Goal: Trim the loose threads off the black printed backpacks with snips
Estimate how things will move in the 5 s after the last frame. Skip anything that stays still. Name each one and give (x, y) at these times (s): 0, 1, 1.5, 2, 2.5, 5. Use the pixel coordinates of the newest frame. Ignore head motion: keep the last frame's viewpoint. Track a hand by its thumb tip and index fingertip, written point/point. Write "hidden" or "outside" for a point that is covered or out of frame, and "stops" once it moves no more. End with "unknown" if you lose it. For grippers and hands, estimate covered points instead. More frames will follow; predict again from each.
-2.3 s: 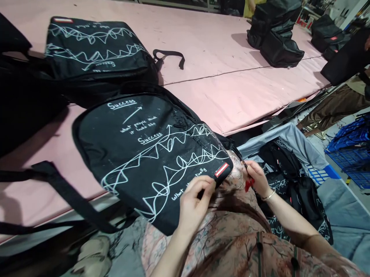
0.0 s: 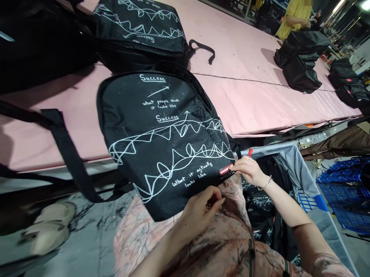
black backpack with white Success print: (166, 141) (164, 140) (166, 140) (166, 140) (166, 143) (208, 139)
red-handled thread snips: (239, 164) (241, 158) (240, 158) (238, 157) (236, 157) (197, 158)
left hand: (221, 200)/(220, 201) (218, 165)/(220, 168) stops
right hand: (238, 171)/(230, 168) (242, 159)/(241, 160) (239, 162)/(238, 161) (234, 165)/(234, 163) (232, 165)/(232, 164) (193, 166)/(168, 157)

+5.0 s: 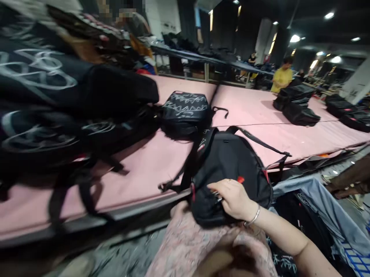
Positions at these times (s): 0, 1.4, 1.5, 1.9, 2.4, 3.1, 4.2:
black backpack with white Success print: (231, 175) (224, 176) (224, 176) (224, 176) (221, 181) (219, 192) (220, 183)
red-handled thread snips: (227, 189) (214, 209) (212, 209) (212, 208) (213, 199) (203, 193) (194, 197)
right hand: (224, 196)/(209, 189) (204, 218)/(202, 211) (203, 219)/(202, 212) (202, 219)/(201, 211) (207, 203)/(207, 200) (185, 189)/(196, 185) (193, 201)/(193, 197)

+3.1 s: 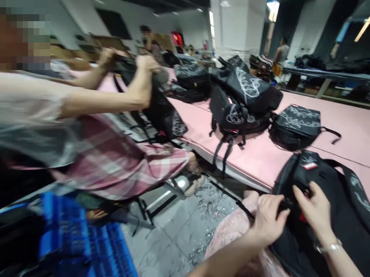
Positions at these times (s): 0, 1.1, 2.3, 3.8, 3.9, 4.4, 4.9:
black backpack with white Success print: (324, 215) (322, 207) (324, 209) (329, 212) stops
red-handled thread snips: (305, 202) (291, 198) (283, 208) (292, 196) (291, 196) (291, 197) (297, 198)
left hand: (286, 211)/(283, 197) (275, 196)/(277, 196) (279, 206)/(277, 207) (274, 195)/(275, 193) (273, 195)/(275, 193) (274, 196)/(275, 195) (275, 196)/(277, 196)
right hand: (292, 185)/(299, 189) (288, 199)/(289, 196) (285, 203)/(275, 198) (289, 196)/(290, 194) (288, 197)/(290, 195) (287, 197)/(288, 194) (290, 196)/(291, 192)

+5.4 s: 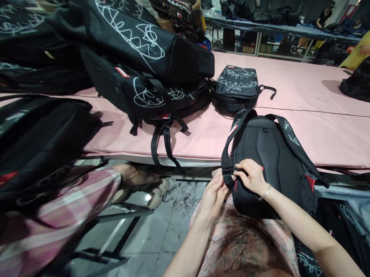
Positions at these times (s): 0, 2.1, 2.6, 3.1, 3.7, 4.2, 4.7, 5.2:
black backpack with white Success print: (272, 165) hidden hidden (269, 138) (275, 145) (277, 151) (281, 152) (275, 152)
red-handled thread snips: (242, 169) hidden hidden (256, 154) (245, 142) (251, 145) (258, 157) (252, 153)

